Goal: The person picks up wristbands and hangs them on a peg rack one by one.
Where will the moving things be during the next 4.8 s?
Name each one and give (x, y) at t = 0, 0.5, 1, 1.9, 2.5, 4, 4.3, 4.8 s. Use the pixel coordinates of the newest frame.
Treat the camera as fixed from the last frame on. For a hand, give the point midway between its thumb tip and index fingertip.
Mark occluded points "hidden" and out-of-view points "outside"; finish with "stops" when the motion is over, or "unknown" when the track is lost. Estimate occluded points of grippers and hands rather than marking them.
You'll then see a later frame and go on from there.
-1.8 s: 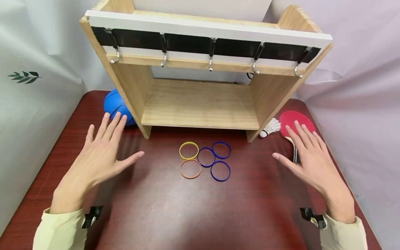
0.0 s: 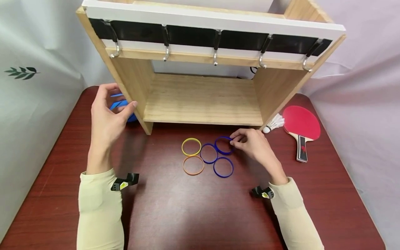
blue wristband: (224, 145) (228, 143) (229, 144) (126, 78) (123, 65) (125, 68) stops
right hand: (229, 141) (230, 140) (232, 143) (143, 78) (138, 65) (192, 116) (204, 139) (211, 149)

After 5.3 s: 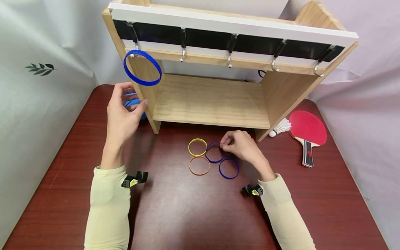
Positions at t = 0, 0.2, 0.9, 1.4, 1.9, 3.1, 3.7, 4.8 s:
blue wristband: (214, 152) (215, 150) (217, 148) (217, 149) (207, 141) (184, 70) (184, 72) (183, 73)
right hand: (219, 147) (217, 144) (216, 145) (217, 147) (209, 139) (202, 72) (201, 73) (226, 134)

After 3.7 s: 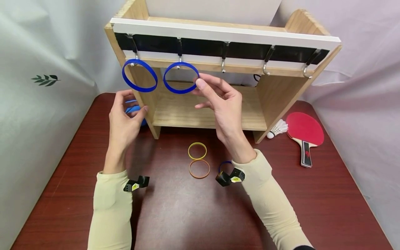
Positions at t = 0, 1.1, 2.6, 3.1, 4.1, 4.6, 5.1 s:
blue wristband: (226, 169) (226, 169) (230, 164) (222, 150) (221, 151) (216, 128) (223, 79)
right hand: (197, 79) (223, 136) (229, 157) (223, 147) (223, 146) (228, 121) (239, 80)

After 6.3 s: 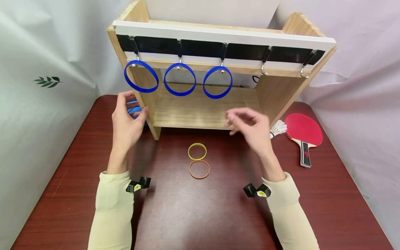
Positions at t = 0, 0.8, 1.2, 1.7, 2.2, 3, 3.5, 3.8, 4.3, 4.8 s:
orange wristband: (199, 169) (199, 169) (201, 170) (218, 163) (219, 160) (228, 128) (261, 81) (257, 83) stops
right hand: (226, 114) (204, 165) (206, 166) (218, 159) (219, 158) (243, 125) (277, 82) (272, 83) (271, 86) (236, 115)

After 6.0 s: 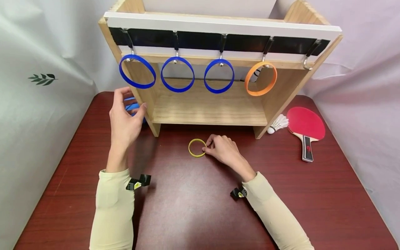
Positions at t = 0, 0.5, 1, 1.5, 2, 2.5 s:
yellow wristband: (198, 148) (201, 153) (205, 152) (205, 154) (215, 148) (299, 83)
right hand: (203, 149) (205, 148) (202, 150) (205, 155) (216, 146) (312, 82)

